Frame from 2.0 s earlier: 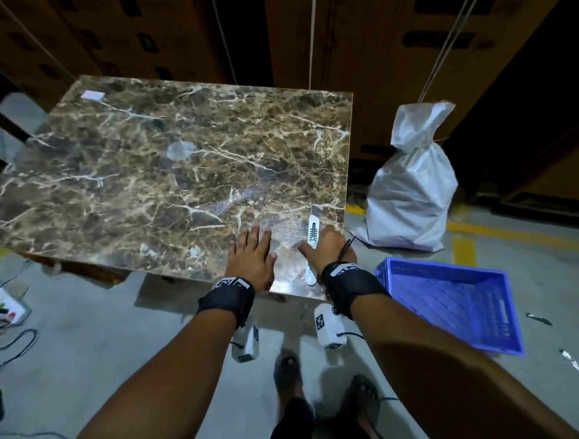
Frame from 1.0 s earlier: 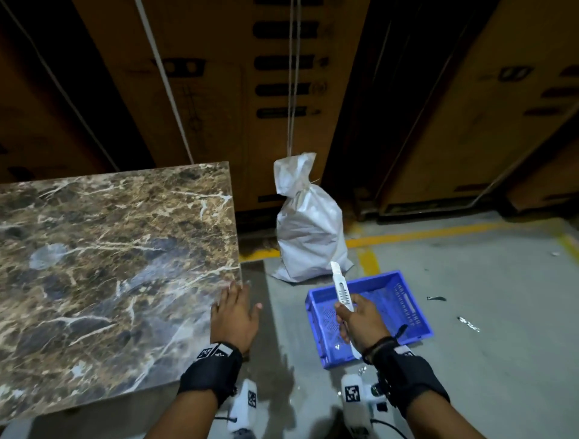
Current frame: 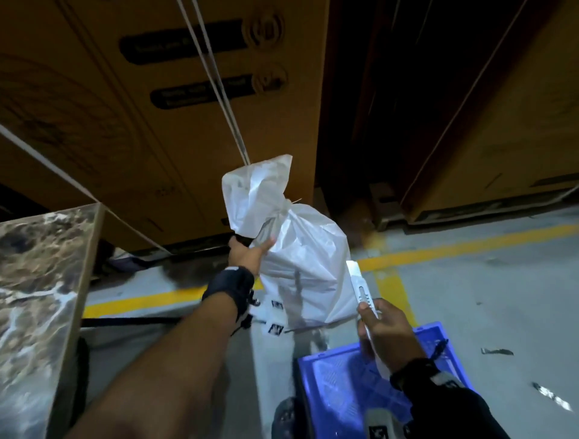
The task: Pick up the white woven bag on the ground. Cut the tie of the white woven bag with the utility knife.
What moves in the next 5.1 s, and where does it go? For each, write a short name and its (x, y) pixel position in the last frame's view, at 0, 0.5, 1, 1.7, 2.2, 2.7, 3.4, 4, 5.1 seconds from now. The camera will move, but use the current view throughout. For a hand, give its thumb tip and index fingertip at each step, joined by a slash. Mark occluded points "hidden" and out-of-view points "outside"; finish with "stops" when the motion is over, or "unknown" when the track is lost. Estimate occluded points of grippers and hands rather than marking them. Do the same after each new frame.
white woven bag: (294, 246) (293, 240) (303, 242) (281, 264) (280, 253) (294, 207) outside outside outside
white utility knife: (366, 310) (356, 274) (358, 280) (318, 253) (333, 239) (484, 177) hidden hidden outside
left hand: (280, 235)/(243, 237) (265, 186)/(267, 201) (284, 196)/(283, 203) (262, 242)/(263, 245) (258, 228)/(262, 230) (207, 145)/(232, 157) unknown
right hand: (360, 303)/(362, 319) (352, 273)/(352, 285) (353, 278)/(351, 288) (300, 262)/(313, 245) (314, 250)/(318, 249) (410, 215)/(424, 218) unknown

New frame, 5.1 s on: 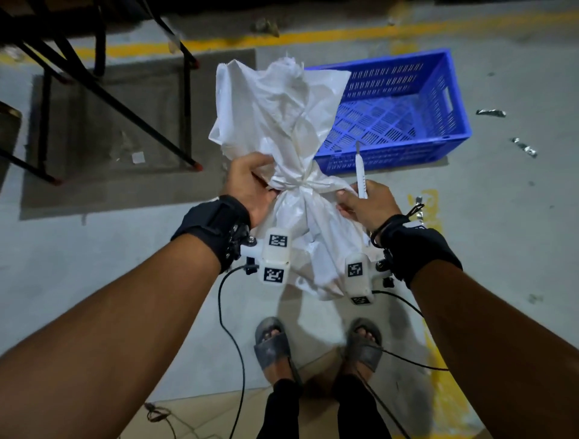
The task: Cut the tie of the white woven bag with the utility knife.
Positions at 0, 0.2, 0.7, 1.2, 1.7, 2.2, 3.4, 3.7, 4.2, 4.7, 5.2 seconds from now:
white woven bag: (299, 190) (295, 187) (304, 189) (306, 189) (301, 192) (306, 194) (308, 191) (307, 189) (313, 189) (319, 190) (323, 189)
white utility knife: (362, 184) (357, 181) (394, 185) (320, 252) (317, 248) (317, 247) (329, 242) (326, 239) (334, 235) (340, 232) (346, 226)
left hand: (276, 165)/(281, 161) (298, 163)/(284, 170) (291, 146)/(276, 155) (294, 154)/(273, 162) (293, 159)/(272, 169) (297, 164)/(284, 172) (300, 166)/(291, 170) (300, 166)/(292, 173) (307, 165)/(297, 172) (312, 166)/(297, 172) (317, 165)/(300, 171)
right hand: (338, 193)/(344, 196) (337, 187)/(340, 194) (361, 192)/(373, 196) (318, 224)/(315, 253) (316, 222)/(313, 252) (314, 224)/(313, 252) (325, 218)/(320, 243) (323, 218)/(318, 240) (330, 214)/(326, 233) (335, 214)/(333, 230) (341, 208)/(340, 222)

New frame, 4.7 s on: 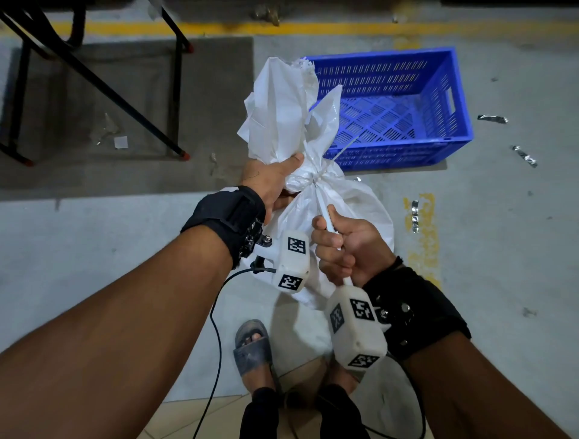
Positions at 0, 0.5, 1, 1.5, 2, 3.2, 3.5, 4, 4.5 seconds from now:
white woven bag: (309, 181) (314, 181) (312, 191) (313, 192) (304, 194) (304, 181) (307, 184) (318, 177) (314, 174)
white utility knife: (330, 228) (338, 221) (363, 170) (366, 191) (345, 169) (503, 266) (507, 252) (462, 187) (435, 185)
left hand: (302, 153)/(287, 160) (309, 152)/(290, 159) (312, 163)/(297, 170) (306, 158)/(290, 167) (298, 166)/(288, 170) (303, 140)/(287, 138) (296, 142)/(285, 141) (304, 139)/(277, 139) (307, 145)/(301, 153)
right hand: (326, 207)/(323, 224) (333, 200)/(330, 215) (360, 147)/(356, 163) (354, 176)/(347, 198) (322, 172)/(325, 178) (483, 244)/(484, 242) (483, 237)/(482, 233) (457, 170)/(447, 156) (432, 182)/(429, 178)

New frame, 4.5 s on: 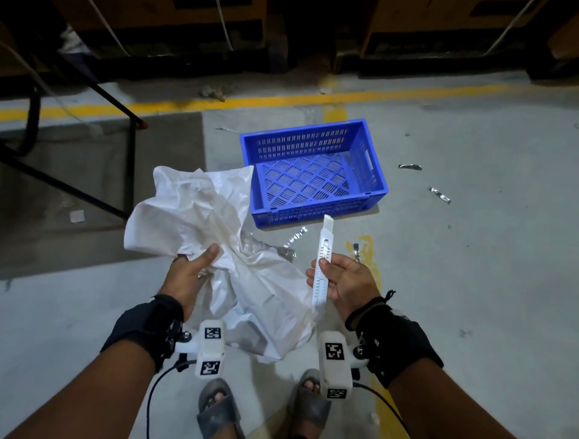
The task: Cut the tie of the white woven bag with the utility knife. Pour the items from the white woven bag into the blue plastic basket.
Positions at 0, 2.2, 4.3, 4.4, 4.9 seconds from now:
white woven bag: (231, 262) hidden (273, 198) (269, 198) (260, 190)
white utility knife: (322, 264) hidden (354, 293) stops

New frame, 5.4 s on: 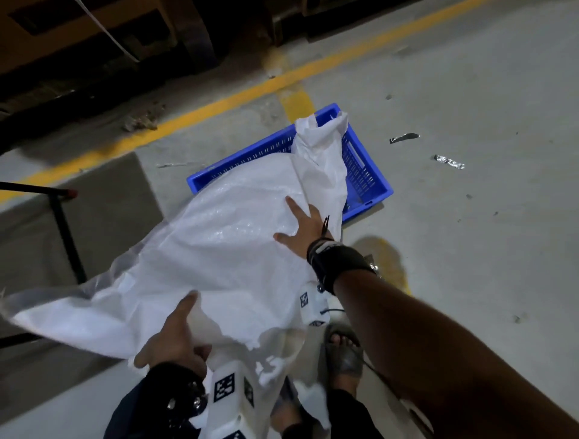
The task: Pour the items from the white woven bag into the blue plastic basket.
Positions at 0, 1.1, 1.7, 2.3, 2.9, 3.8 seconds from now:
white woven bag: (235, 253) (262, 215) (283, 178) (245, 147) (231, 106) (245, 107)
left hand: (202, 294)/(200, 313) (183, 232)/(173, 252) (158, 172)/(114, 167) (52, 130)/(45, 93) outside outside
right hand: (275, 233)/(289, 196) (253, 400)/(295, 273) (494, 159)/(408, 122) (477, 26)/(400, 27) outside outside

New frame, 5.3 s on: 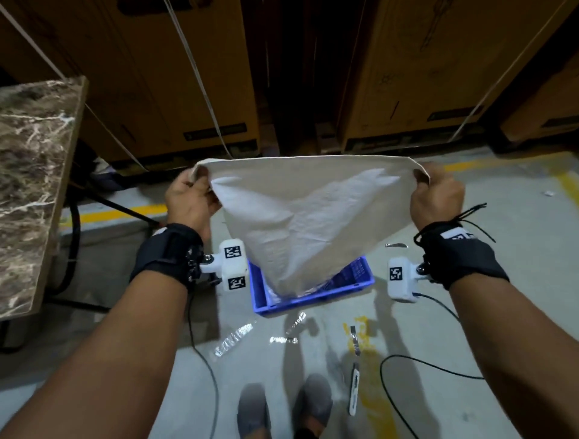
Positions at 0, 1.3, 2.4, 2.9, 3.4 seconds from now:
white woven bag: (306, 217) (387, 238) (370, 244) (353, 222) (346, 218)
left hand: (210, 174)/(214, 171) (324, 253)/(319, 237) (334, 247)/(330, 247) (299, 231)/(301, 233) (303, 243)/(295, 236)
right hand: (423, 179)/(414, 173) (433, 202)/(450, 205) (353, 251)/(354, 241) (366, 217)/(363, 217) (370, 221)/(362, 207)

